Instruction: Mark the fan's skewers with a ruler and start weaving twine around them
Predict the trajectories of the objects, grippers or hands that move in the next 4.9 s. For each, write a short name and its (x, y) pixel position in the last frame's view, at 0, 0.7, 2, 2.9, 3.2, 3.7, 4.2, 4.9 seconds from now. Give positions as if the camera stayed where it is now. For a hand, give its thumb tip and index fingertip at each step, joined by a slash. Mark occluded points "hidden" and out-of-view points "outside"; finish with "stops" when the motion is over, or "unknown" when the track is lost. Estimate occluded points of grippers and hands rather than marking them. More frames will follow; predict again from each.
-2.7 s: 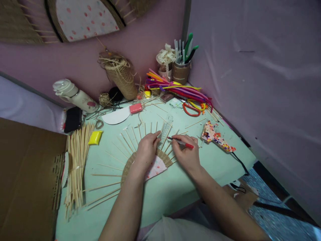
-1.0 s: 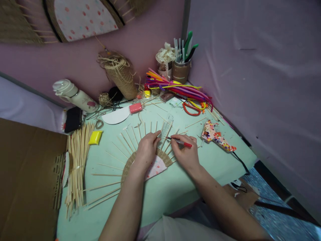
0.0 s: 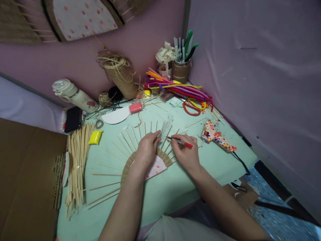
clear plastic ruler: (165, 133) (165, 132) (170, 134) stops
red and grey marker pen: (180, 142) (181, 142) (193, 155) (189, 154) (190, 153) (188, 147) stops
right hand: (173, 139)/(171, 138) (173, 139)/(171, 139) (184, 149)/(181, 148) (181, 150)/(179, 149) (181, 148)/(179, 147) (180, 143)/(178, 142) stops

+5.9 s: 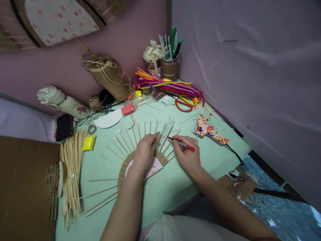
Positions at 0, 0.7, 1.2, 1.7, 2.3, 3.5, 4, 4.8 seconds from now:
clear plastic ruler: (166, 133) (165, 133) (165, 133) (165, 133) (166, 133) (154, 128) (162, 132) (160, 130)
red and grey marker pen: (182, 144) (181, 145) (180, 144) (181, 145) (181, 145) (187, 147) (189, 162) (172, 159)
left hand: (158, 139)/(161, 133) (158, 140)/(160, 133) (158, 140)/(160, 133) (158, 140)/(160, 133) (158, 140)/(161, 133) (149, 133)/(149, 126) (156, 138)/(158, 131) (152, 135)/(155, 128)
right hand: (174, 140)/(172, 139) (174, 141)/(172, 141) (173, 142)/(171, 141) (173, 142)/(171, 141) (173, 142)/(171, 142) (178, 143)/(175, 142) (181, 159)/(176, 157) (164, 158)/(160, 157)

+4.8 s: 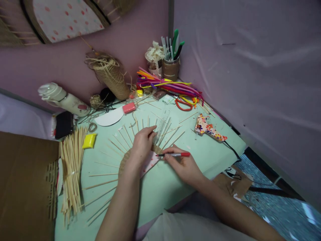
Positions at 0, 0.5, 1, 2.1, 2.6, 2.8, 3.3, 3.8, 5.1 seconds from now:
red and grey marker pen: (174, 155) (176, 145) (177, 146) (178, 145) (178, 145) (179, 145) (180, 137) stops
right hand: (165, 153)/(162, 153) (169, 143)/(166, 142) (170, 142)/(167, 143) (171, 142)/(168, 142) (171, 142)/(168, 142) (172, 141)/(169, 140) (173, 135)/(171, 134) stops

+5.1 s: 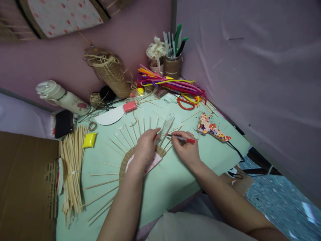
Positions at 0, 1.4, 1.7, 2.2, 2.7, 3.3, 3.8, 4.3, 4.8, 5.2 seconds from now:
clear plastic ruler: (166, 130) (166, 129) (166, 129) (170, 130) (171, 130) stops
red and grey marker pen: (181, 138) (181, 138) (182, 138) (189, 149) (185, 152) (186, 151) (188, 145) stops
left hand: (158, 135)/(161, 128) (158, 135)/(161, 128) (158, 135)/(161, 128) (162, 136)/(165, 130) (163, 137)/(166, 131) (163, 138)/(167, 132) stops
right hand: (173, 136)/(171, 136) (174, 136)/(171, 136) (175, 136)/(172, 136) (180, 146)/(177, 145) (176, 149)/(174, 148) (177, 148)/(175, 148) (180, 142)/(178, 141) stops

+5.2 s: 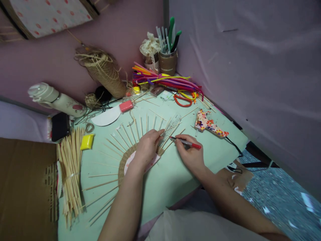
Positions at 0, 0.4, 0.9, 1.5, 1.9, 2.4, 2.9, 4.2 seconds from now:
red and grey marker pen: (186, 143) (186, 142) (186, 142) (186, 143) (186, 143) (185, 143) (194, 147) (191, 152)
right hand: (178, 139)/(176, 138) (178, 139)/(175, 138) (178, 139)/(175, 139) (178, 139)/(176, 139) (178, 139)/(176, 139) (178, 139)/(176, 139) (185, 143)/(182, 143) (183, 148)/(180, 146)

